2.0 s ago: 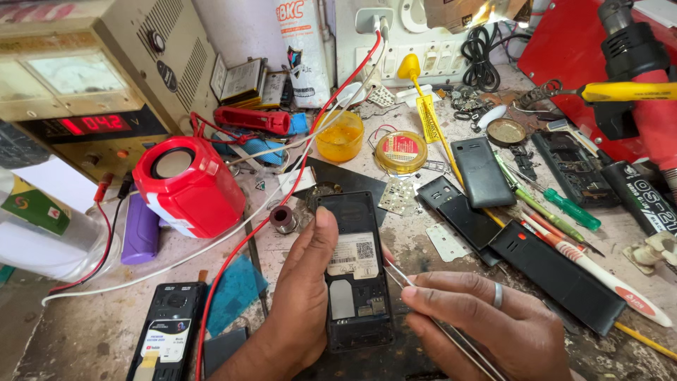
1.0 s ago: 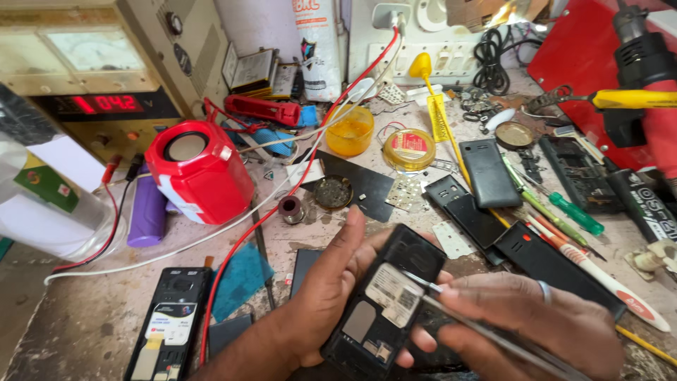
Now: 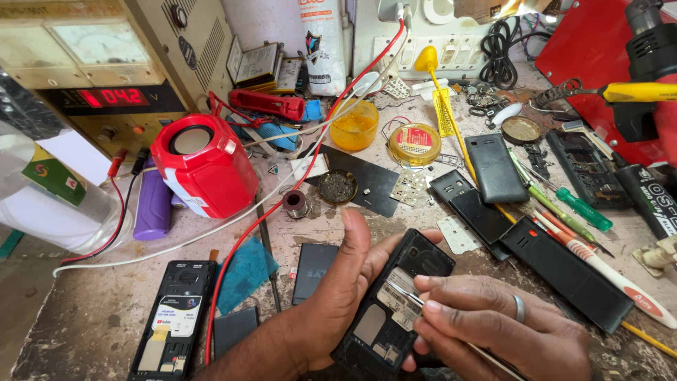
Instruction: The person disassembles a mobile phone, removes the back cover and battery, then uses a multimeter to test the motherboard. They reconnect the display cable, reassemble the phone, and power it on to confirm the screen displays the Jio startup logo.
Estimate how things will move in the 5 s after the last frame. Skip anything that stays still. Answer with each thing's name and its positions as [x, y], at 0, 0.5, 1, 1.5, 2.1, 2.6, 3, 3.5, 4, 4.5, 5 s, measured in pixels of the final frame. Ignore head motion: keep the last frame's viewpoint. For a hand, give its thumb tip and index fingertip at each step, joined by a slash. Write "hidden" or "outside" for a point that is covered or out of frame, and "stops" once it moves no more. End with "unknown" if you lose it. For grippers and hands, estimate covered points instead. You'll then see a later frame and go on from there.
phone with blue motherboard: [394, 305] [390, 292] [415, 247] [418, 258] [419, 291] [427, 302] [432, 301] [453, 306] [398, 280] [386, 279] [383, 243]
metal tweezers: [457, 332] [472, 332] [513, 360] [557, 318] [517, 317] [486, 327] [486, 328] [569, 307] [476, 312] [521, 291] [534, 308]
left hand: [343, 217]/[435, 245] [345, 216]/[424, 222] [404, 246]/[423, 209] [405, 249]/[437, 198] [383, 233]/[437, 210] [404, 257]/[443, 221] [417, 272]/[436, 217] [421, 281]/[442, 222] [366, 227]/[424, 202] [356, 231]/[425, 219] [306, 211]/[357, 182]
right hand: [427, 330]/[431, 312] [418, 322]/[424, 300] [437, 342]/[436, 308] [482, 314]/[472, 290] [471, 276]/[482, 249] [442, 284]/[470, 272] [440, 286]/[469, 280] [498, 269]/[498, 251] [427, 275]/[450, 264] [461, 261]/[464, 247] [484, 257]/[458, 248]

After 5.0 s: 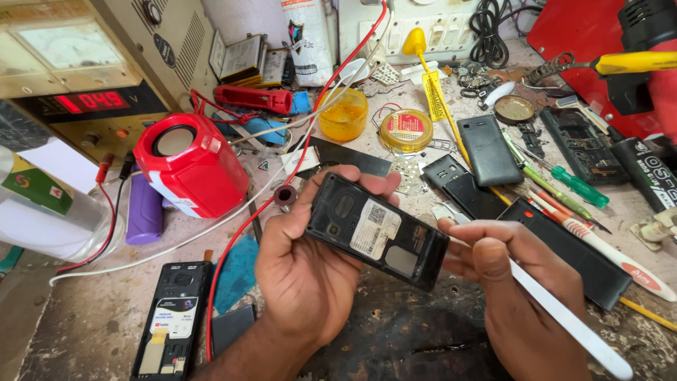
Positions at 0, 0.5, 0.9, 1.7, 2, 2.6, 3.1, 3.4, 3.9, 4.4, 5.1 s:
phone with blue motherboard: [379, 233] [414, 250] [409, 250] [408, 251] [402, 253] [408, 265] [407, 247] [388, 264] [402, 236] [393, 252] [386, 227]
metal tweezers: [534, 288] [577, 270] [479, 308] [464, 306] [460, 310] [571, 259] [549, 282] [442, 279] [469, 242] [464, 216] [441, 227]
left hand: [299, 206]/[350, 173] [334, 195]/[424, 207] [336, 200]/[420, 201] [337, 215]/[415, 207] [335, 218]/[410, 210] [360, 231]/[428, 219] [341, 196]/[416, 211] [363, 205]/[421, 227] [387, 224]/[404, 175] [365, 209]/[404, 173] [363, 203]/[397, 180]
right hand: [482, 240]/[456, 233] [493, 230]/[503, 211] [451, 276]/[461, 256] [435, 273]/[448, 259] [430, 274]/[442, 255] [483, 242]/[472, 233] [518, 280]/[489, 235] [386, 302]/[419, 271] [406, 271]/[437, 215] [390, 241]/[428, 178] [375, 235]/[416, 182]

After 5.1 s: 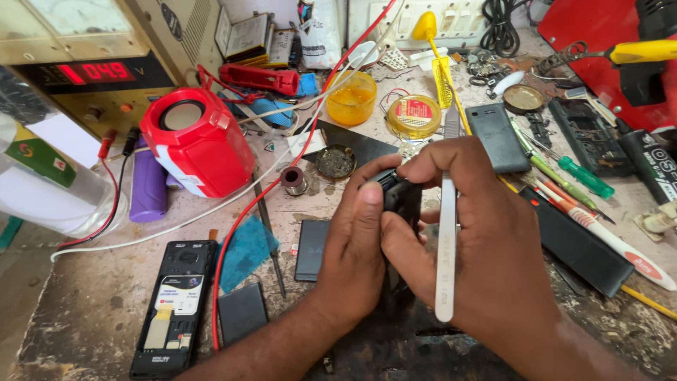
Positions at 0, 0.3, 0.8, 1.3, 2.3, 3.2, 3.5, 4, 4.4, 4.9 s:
phone with blue motherboard: [391, 212] [397, 247] [399, 259] [401, 252] [404, 259] [392, 249] [381, 235] [357, 217] [372, 232] [363, 215]
black phone inner back frame: hidden hidden hidden hidden hidden [401, 252] [415, 245] [497, 182] [529, 194] [532, 191]
metal tweezers: [449, 212] [466, 192] [478, 197] [483, 188] [468, 327] [535, 279] [485, 228] [534, 218] [562, 190] [490, 277]
left hand: [368, 188]/[402, 166] [361, 179]/[412, 171] [366, 176]/[426, 194] [371, 170]/[425, 177] [380, 176]/[434, 197] [374, 174]/[402, 195] [404, 201]/[392, 164] [328, 166]/[348, 147] [311, 163]/[379, 153] [291, 153]/[370, 125]
right hand: [381, 219]/[424, 167] [390, 199]/[413, 178] [411, 208]/[439, 189] [418, 195]/[446, 182] [446, 306]/[439, 303] [506, 271]/[495, 235] [421, 268]/[449, 210] [455, 233]/[492, 192] [504, 222]/[543, 187] [423, 282]/[446, 266]

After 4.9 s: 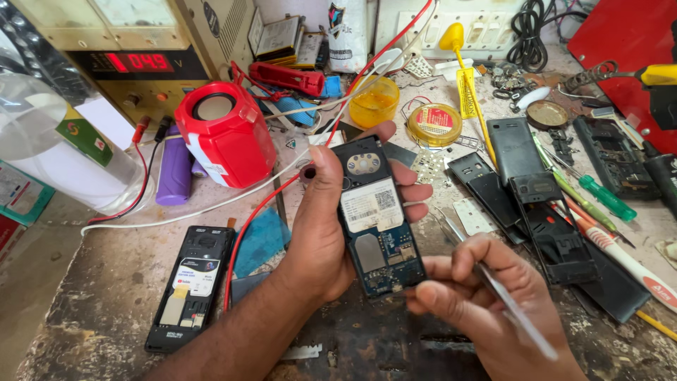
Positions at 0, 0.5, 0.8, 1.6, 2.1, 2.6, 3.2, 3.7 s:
phone with blue motherboard: [376, 217] [440, 215] [425, 218] [425, 209] [410, 205] [413, 247] [434, 244] [431, 258]
black phone front housing with keypad: hidden hidden [429, 222] [434, 210] [457, 187] [547, 182] [501, 199] [501, 199]
metal tweezers: [499, 291] [585, 241] [559, 261] [507, 250] [535, 238] [670, 222] [502, 273] [490, 278]
left hand: [312, 150]/[390, 130] [383, 175]/[401, 166] [368, 165]/[383, 155] [398, 192]/[400, 149] [391, 179]/[384, 141] [395, 184]/[403, 200] [385, 186]/[401, 204] [389, 209]/[379, 214]
right hand: [430, 290]/[454, 276] [505, 237]/[538, 243] [467, 262]/[493, 268] [439, 279]/[466, 248] [485, 241]/[486, 220] [620, 172]/[584, 169] [439, 292]/[461, 234] [442, 300]/[448, 242]

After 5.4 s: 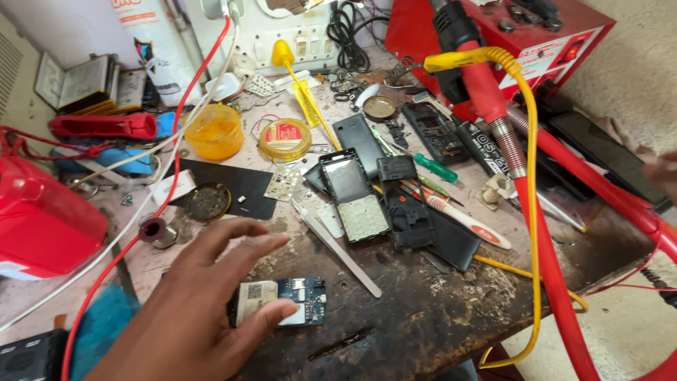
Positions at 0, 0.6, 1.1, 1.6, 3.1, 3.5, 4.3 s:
phone with blue motherboard: [273, 303] [273, 303] [273, 303] [273, 303] [273, 303] [273, 303] [290, 278]
red test probe: hidden hidden hidden hidden hidden [254, 294] [240, 307]
orange test probe with LED: hidden hidden hidden hidden hidden [496, 288] [358, 269]
left hand: [288, 312]/[284, 241] [277, 280]/[265, 223] [278, 279]/[265, 225] [269, 255]/[267, 214] outside [294, 298]/[297, 282] [276, 309]/[277, 289]
right hand: [628, 173]/[638, 167] [652, 224]/[670, 214] unknown

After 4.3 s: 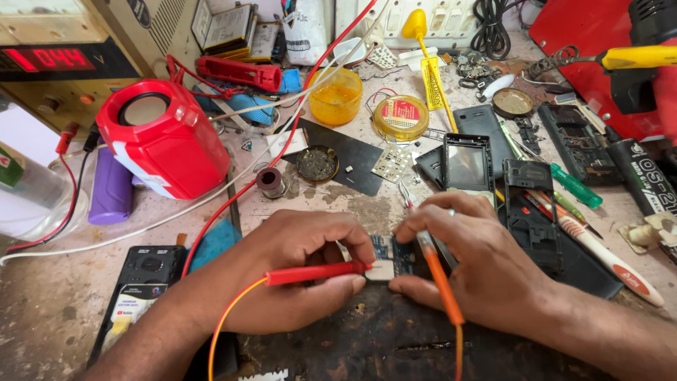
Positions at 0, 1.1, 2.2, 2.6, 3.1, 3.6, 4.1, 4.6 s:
red test probe: [319, 272] [326, 307] [322, 315] stops
orange test probe with LED: [437, 270] [478, 286] [515, 265] [503, 266] [493, 265] stops
left hand: [353, 284]/[357, 266] [375, 309]/[369, 282] [369, 316]/[362, 298] stops
right hand: [399, 286]/[405, 237] [437, 299]/[425, 247] [460, 275]/[448, 260] [460, 276]/[447, 256] [455, 274]/[446, 256] [457, 278]/[449, 256] stops

